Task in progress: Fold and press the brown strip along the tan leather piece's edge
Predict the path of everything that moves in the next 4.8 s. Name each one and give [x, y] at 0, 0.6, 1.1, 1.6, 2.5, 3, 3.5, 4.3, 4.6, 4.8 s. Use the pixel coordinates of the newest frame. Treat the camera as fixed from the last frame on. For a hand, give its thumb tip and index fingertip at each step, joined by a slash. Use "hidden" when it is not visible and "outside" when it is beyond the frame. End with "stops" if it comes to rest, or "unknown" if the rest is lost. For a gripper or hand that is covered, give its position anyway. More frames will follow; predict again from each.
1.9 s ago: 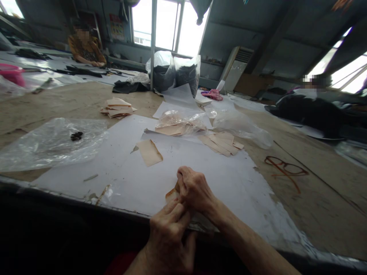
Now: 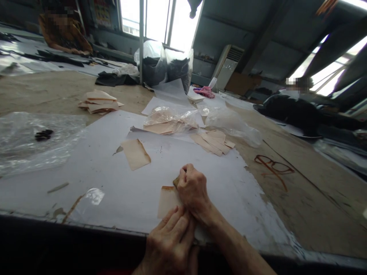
tan leather piece with brown edge: [175, 202] [175, 202] [177, 203] [182, 204] [172, 204] [180, 201] [170, 203] [174, 200] [168, 203] [168, 204]
flat yellow-brown scraper: [177, 183] [180, 188] [186, 196] [188, 191] [177, 195] [185, 183] [173, 185] [177, 180] [170, 191] [167, 185]
right hand: [185, 170]/[182, 170] [186, 176]/[183, 178] [193, 178]/[189, 181] [192, 171]/[187, 175] [181, 177]/[179, 182] [189, 165]/[186, 170] [180, 168]/[177, 171] [182, 165]/[180, 169] [173, 178]/[172, 182] [175, 171]/[172, 173]

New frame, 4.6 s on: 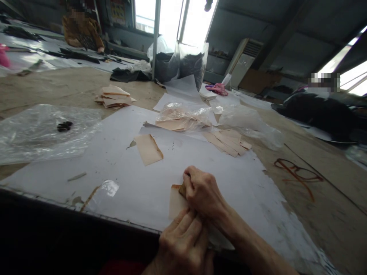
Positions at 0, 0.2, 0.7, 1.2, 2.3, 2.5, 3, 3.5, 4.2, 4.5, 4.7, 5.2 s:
flat yellow-brown scraper: [183, 189] [179, 183] [184, 188] [190, 192] [185, 178] [190, 190] [188, 181] [175, 183] [179, 178] [180, 193] [174, 184] [178, 189]
left hand: [208, 243]/[214, 222] [208, 244]/[213, 227] [209, 245]/[215, 224] [208, 245]/[214, 222] [208, 244]/[213, 221] [207, 243]/[212, 220] [209, 245]/[212, 219] [206, 242]/[214, 228] [207, 243]/[213, 225] [207, 242]/[213, 229] [206, 241]/[212, 235] [207, 243]/[213, 231]
right hand: [187, 177]/[185, 181] [188, 169]/[184, 171] [190, 175]/[186, 178] [193, 171]/[190, 176] [192, 162]/[188, 166] [193, 169]/[190, 174] [193, 163]/[189, 168] [184, 166]/[181, 169] [186, 162]/[183, 165] [185, 173]/[182, 179] [181, 169]/[178, 172] [184, 172]/[181, 176]

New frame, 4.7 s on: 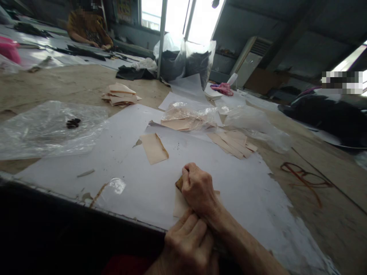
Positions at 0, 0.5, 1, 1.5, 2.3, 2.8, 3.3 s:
tan leather piece with brown edge: [183, 205] [184, 205] [188, 204] [188, 202] [184, 206] [204, 205] [209, 217]
flat yellow-brown scraper: [179, 184] [184, 189] [192, 192] [192, 184] [184, 191] [214, 183] [241, 213]
left hand: [212, 243]/[218, 237] [213, 244]/[218, 233] [213, 245]/[218, 225] [214, 245]/[218, 222] [211, 244]/[217, 238] [212, 248]/[219, 223] [207, 231]/[211, 242]
right hand: [186, 170]/[183, 172] [189, 173]/[186, 177] [196, 172]/[193, 176] [198, 165]/[193, 170] [191, 171]/[187, 174] [224, 164]/[219, 166] [243, 188]/[238, 193]

